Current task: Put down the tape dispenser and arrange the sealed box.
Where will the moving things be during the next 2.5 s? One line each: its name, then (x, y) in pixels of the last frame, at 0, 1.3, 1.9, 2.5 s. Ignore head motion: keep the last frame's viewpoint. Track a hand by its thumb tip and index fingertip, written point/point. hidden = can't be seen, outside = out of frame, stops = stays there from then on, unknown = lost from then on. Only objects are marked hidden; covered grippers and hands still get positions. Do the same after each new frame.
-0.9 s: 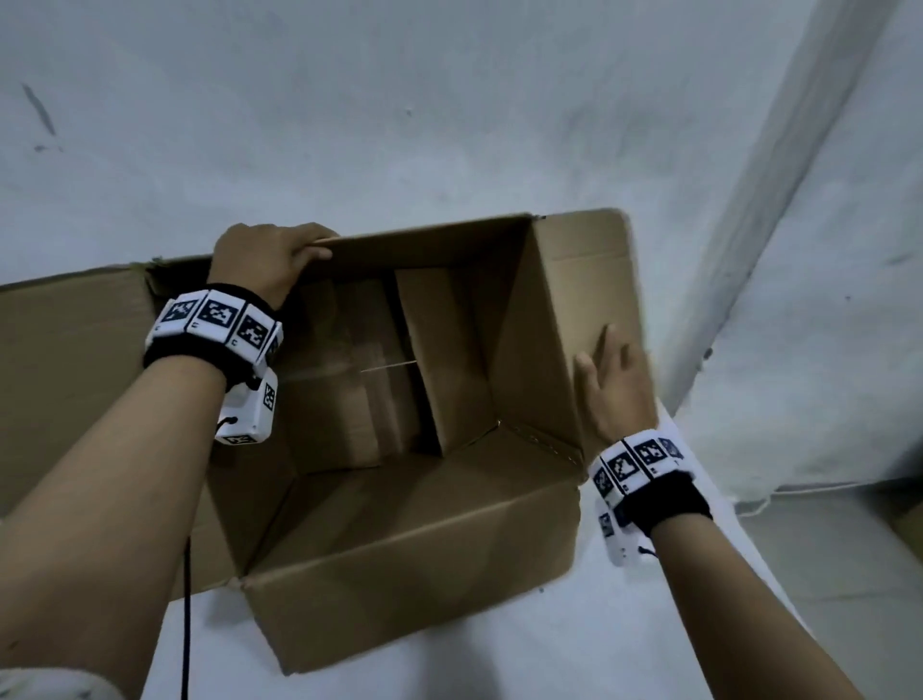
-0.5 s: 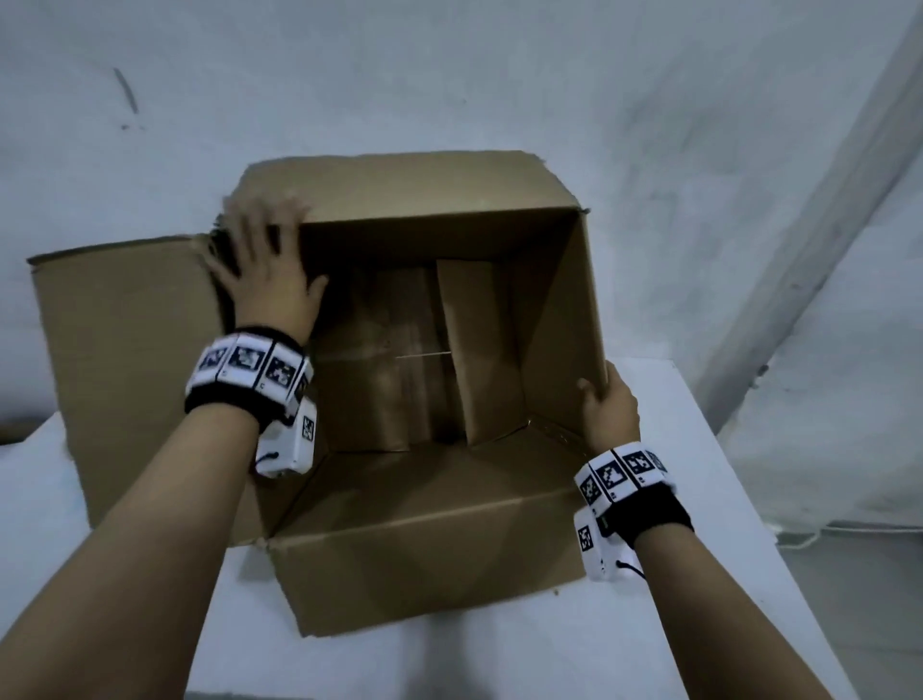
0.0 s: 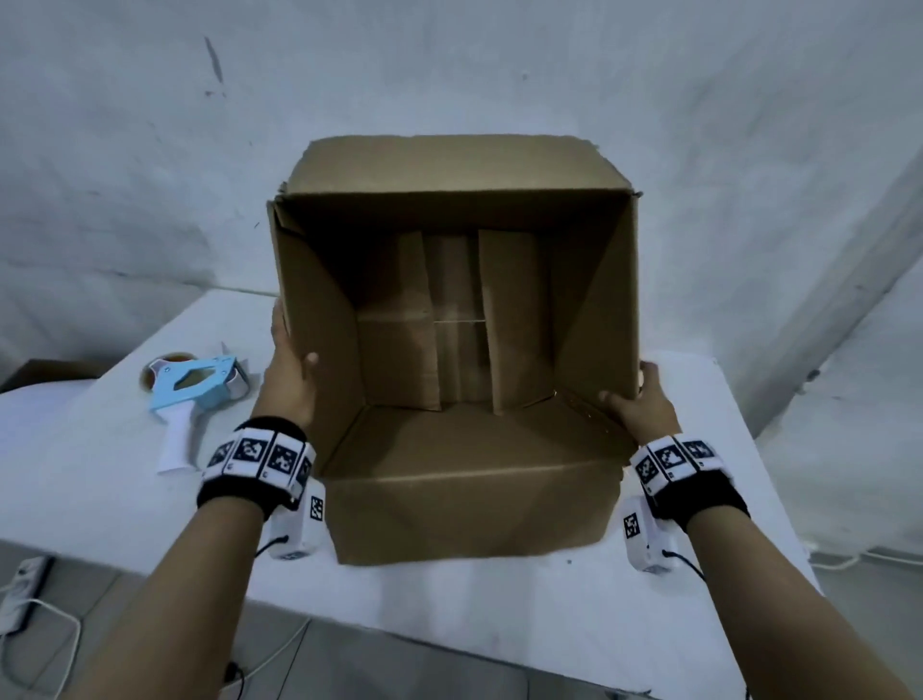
open brown cardboard box: (459, 346) (457, 324) (451, 331) (542, 357)
left hand: (312, 354)/(281, 299) (384, 400)/(396, 392) (340, 379)/(287, 327) (448, 379)/(393, 309)
right hand: (607, 386)/(626, 370) (552, 410)/(590, 374) (583, 411)/(609, 413) (656, 408)/(750, 370)

